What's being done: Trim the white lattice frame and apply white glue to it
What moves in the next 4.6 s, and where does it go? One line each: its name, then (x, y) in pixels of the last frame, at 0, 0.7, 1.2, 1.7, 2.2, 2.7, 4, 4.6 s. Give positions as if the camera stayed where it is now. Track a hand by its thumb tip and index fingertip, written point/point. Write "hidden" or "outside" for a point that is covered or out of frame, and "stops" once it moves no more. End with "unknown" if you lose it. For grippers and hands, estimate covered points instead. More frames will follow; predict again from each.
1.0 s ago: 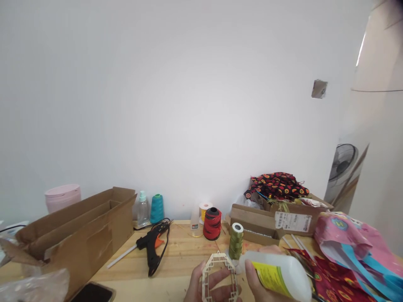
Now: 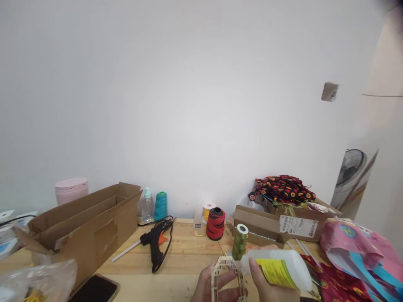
white octagonal lattice frame: (228, 283) (227, 286) (231, 291) (233, 294) (232, 294) (232, 293) (232, 294) (233, 296)
white glue bottle with yellow label: (277, 268) (284, 261) (286, 263) (286, 265) (287, 265) (287, 264) (286, 269) (288, 270)
left hand: (218, 258)/(239, 274) (215, 260)/(237, 271) (219, 261)/(243, 277) (222, 263)/(243, 280) (223, 265)/(244, 280) (223, 264)/(243, 281) (223, 263)/(245, 280) (223, 263)/(248, 282)
right hand: (254, 252)/(260, 249) (265, 245)/(269, 250) (262, 249)/(272, 253) (259, 251)/(271, 257) (260, 251)/(272, 259) (260, 252)/(272, 260) (260, 253)/(273, 262) (260, 255)/(275, 262)

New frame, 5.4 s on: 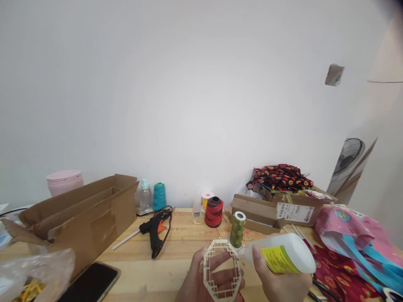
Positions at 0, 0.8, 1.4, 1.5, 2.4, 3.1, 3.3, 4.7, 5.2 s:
white octagonal lattice frame: (222, 271) (224, 274) (225, 276) (224, 275) (220, 272) (218, 269) (216, 265) (219, 267) (219, 268)
white glue bottle with yellow label: (281, 254) (285, 259) (287, 265) (288, 268) (287, 269) (288, 277) hidden hidden (284, 275)
left hand: (211, 244)/(233, 254) (212, 245)/(235, 259) (213, 246)/(237, 263) (211, 247)/(235, 263) (212, 244)/(233, 259) (208, 243)/(231, 254) (205, 241)/(228, 251) (208, 245)/(230, 253) (207, 244)/(231, 254)
right hand: (254, 242)/(271, 248) (257, 245)/(269, 251) (257, 251)/(271, 253) (256, 250)/(271, 254) (255, 260)/(265, 251) (258, 267)/(267, 262) unknown

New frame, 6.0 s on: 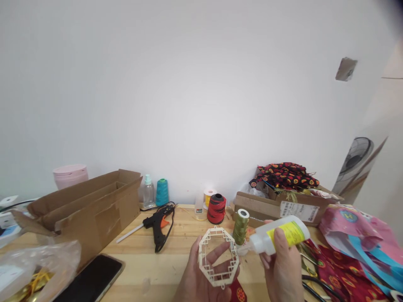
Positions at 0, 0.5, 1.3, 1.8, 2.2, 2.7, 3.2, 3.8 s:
white octagonal lattice frame: (219, 257) (214, 250) (225, 270) stops
white glue bottle with yellow label: (278, 236) (271, 232) (293, 257) (291, 258) (289, 259) (289, 260) (290, 260) (292, 265)
left hand: (205, 237)/(229, 243) (201, 233)/(221, 234) (212, 242)/(236, 246) (212, 242)/(236, 249) (214, 242)/(239, 249) stops
right hand: (273, 228)/(269, 224) (266, 225)/(263, 220) (270, 244)/(277, 242) (265, 245)/(276, 245) (265, 247)/(274, 250) (264, 247)/(271, 254) (263, 249)/(276, 247) (265, 250)/(277, 253)

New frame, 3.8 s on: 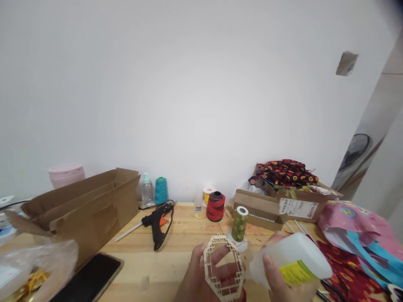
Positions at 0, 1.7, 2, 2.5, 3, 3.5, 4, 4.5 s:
white octagonal lattice frame: (224, 268) (223, 268) (223, 268) (223, 268) (221, 268) (226, 266) (224, 264) (219, 260)
white glue bottle with yellow label: (290, 261) (291, 264) (289, 267) (287, 256) (285, 246) (284, 236) (275, 238) (282, 240)
left hand: (213, 239)/(238, 245) (210, 238)/(238, 246) (209, 240)/(237, 247) (210, 239)/(237, 247) (211, 238)/(234, 248) (214, 242)/(233, 246) (212, 241)/(233, 244) (205, 233)/(231, 245)
right hand: (263, 246)/(275, 250) (260, 254)/(278, 253) (256, 258)/(275, 253) unknown

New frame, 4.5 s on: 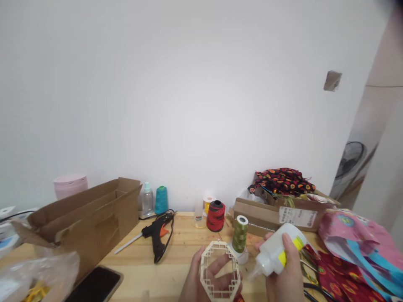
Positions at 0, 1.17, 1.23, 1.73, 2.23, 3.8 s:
white octagonal lattice frame: (220, 272) (225, 278) stops
white glue bottle with yellow label: (281, 249) (283, 265) (284, 265) (283, 267) (285, 270) hidden
left hand: (207, 243)/(232, 255) (214, 246)/(239, 255) stops
right hand: (281, 235)/(270, 238) (264, 252)/(270, 249) (264, 252)/(271, 251) (263, 254)/(270, 254) (262, 257)/(270, 259) unknown

